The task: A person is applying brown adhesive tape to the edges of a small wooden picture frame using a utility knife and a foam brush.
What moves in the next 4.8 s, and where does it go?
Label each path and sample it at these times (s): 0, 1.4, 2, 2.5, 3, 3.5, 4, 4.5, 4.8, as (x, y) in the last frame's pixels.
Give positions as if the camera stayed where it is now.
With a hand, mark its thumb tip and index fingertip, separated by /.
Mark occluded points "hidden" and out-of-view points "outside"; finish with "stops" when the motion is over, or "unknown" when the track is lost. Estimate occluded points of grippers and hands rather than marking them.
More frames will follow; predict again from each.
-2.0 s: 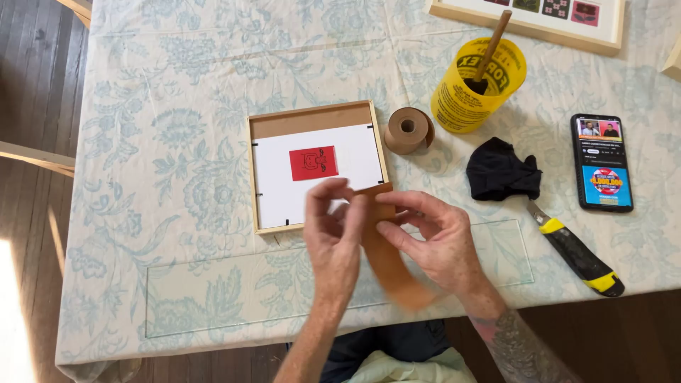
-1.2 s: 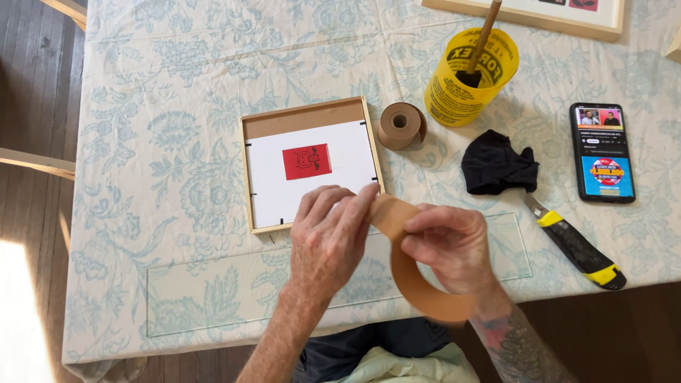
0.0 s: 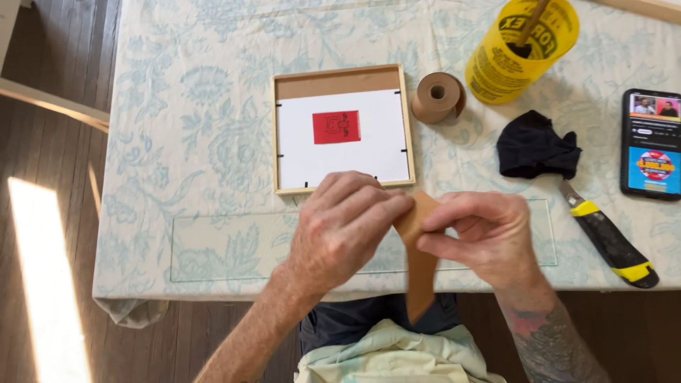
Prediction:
brown paper tape strip: (420, 255) (390, 241) (390, 241) (390, 241) (390, 241) (379, 241) (373, 243) (349, 240) (371, 239)
foam brush with wooden handle: hidden (536, 13) (562, 29) outside (537, 191) (377, 234) (360, 238) (386, 241) (443, 241)
yellow plastic cup: (518, 51) (521, 46) (535, 66) (540, 51) (509, 84) stops
left hand: (403, 205)/(408, 200) (528, 85)/(510, 5) (522, 102)/(537, 20) (544, 101)/(519, 4) (329, 176)/(318, 169) (310, 242)/(310, 234) stops
right hand: (418, 246)/(427, 224) (519, 14)/(549, 21) (548, 35)/(580, 27) outside (557, 187)/(547, 178) (386, 231)/(386, 222) (368, 239)/(368, 233) (386, 242)/(387, 237) (441, 240)/(444, 237)

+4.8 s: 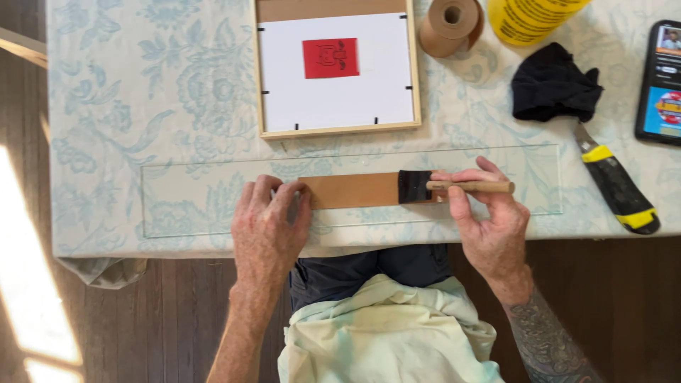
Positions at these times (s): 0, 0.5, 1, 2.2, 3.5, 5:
brown paper tape strip: (367, 190) (361, 191) (368, 191) (375, 190) (345, 202) (410, 207)
foam brush with wooden handle: (455, 186) (432, 188) (477, 192) (532, 147) (261, 193) hidden
left hand: (304, 195)/(300, 189) (300, 191)/(298, 190) (300, 192)/(296, 188) (361, 218)/(357, 203) (438, 238)/(403, 212) (418, 215)/(420, 209)
right hand: (450, 187)/(452, 184) (434, 192)/(426, 188) (471, 196)/(473, 187) (495, 151)/(513, 141) (257, 206)/(263, 189) unknown

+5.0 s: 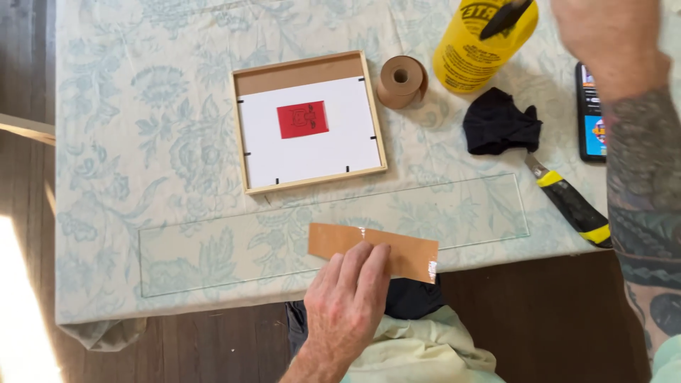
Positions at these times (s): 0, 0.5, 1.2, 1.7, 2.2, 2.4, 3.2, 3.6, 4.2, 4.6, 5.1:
brown paper tape strip: (375, 247) (357, 237) (294, 200) (316, 182) (312, 168) (309, 169) (310, 171) stops
left hand: (382, 253)/(383, 248) (344, 245)/(349, 232) (302, 235)/(235, 185) (278, 222)/(245, 184) (254, 176)/(246, 134) (259, 170)/(255, 131) (265, 175)/(259, 137) stops

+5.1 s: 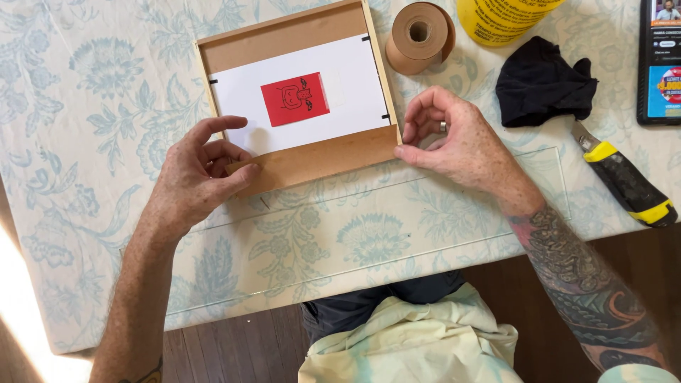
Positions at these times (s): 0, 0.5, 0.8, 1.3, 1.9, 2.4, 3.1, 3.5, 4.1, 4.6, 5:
left hand: (255, 174)/(246, 123) (255, 174)/(246, 124) (255, 174)/(246, 124) (254, 175)/(246, 125) (255, 174)/(246, 126) (257, 171)/(248, 128) (253, 185)/(243, 131) (253, 191)/(243, 131) (249, 191)/(241, 131) (252, 191)/(238, 137) (273, 219)/(248, 196)
right hand: (398, 153)/(407, 118) (402, 149)/(414, 122) (398, 153)/(411, 124) (401, 148)/(416, 122) (401, 148)/(417, 127) (394, 156)/(412, 132) (402, 153)/(420, 132) stops

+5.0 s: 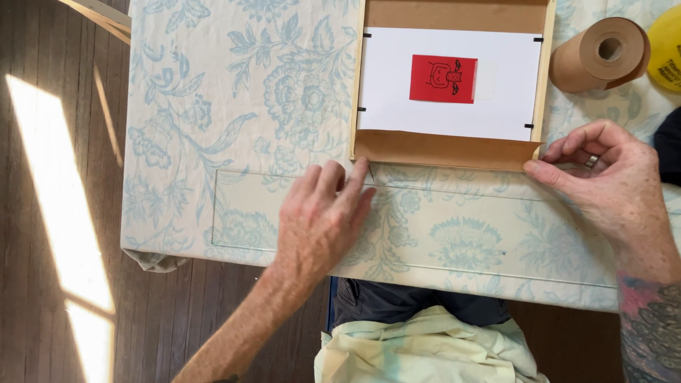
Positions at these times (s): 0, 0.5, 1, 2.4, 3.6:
left hand: (373, 189)/(362, 159) (379, 194)/(371, 158) (503, 232)/(485, 166) (419, 161)/(423, 167) (394, 200)/(373, 155)

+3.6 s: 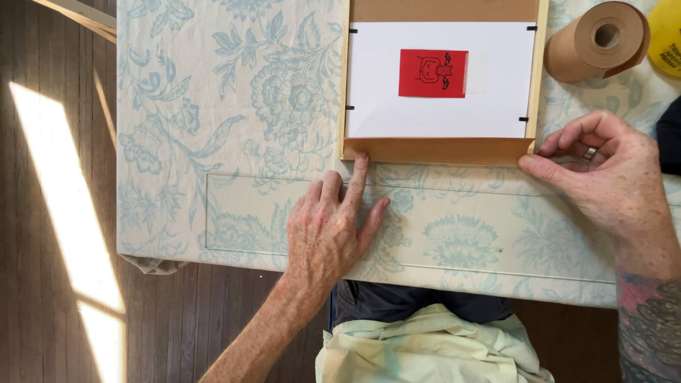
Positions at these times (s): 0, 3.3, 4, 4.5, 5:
brown paper tape strip: (437, 152) (436, 164) (445, 145) (422, 143) (433, 150)
left hand: (385, 199)/(361, 154) (480, 360)/(481, 309) (343, 160)/(343, 160) (345, 159)/(342, 165) (340, 157)/(336, 169)
right hand: (523, 166)/(557, 147) (563, 332)/(511, 166) (513, 169)/(517, 160) (464, 165)/(467, 154) (390, 166)/(381, 152)

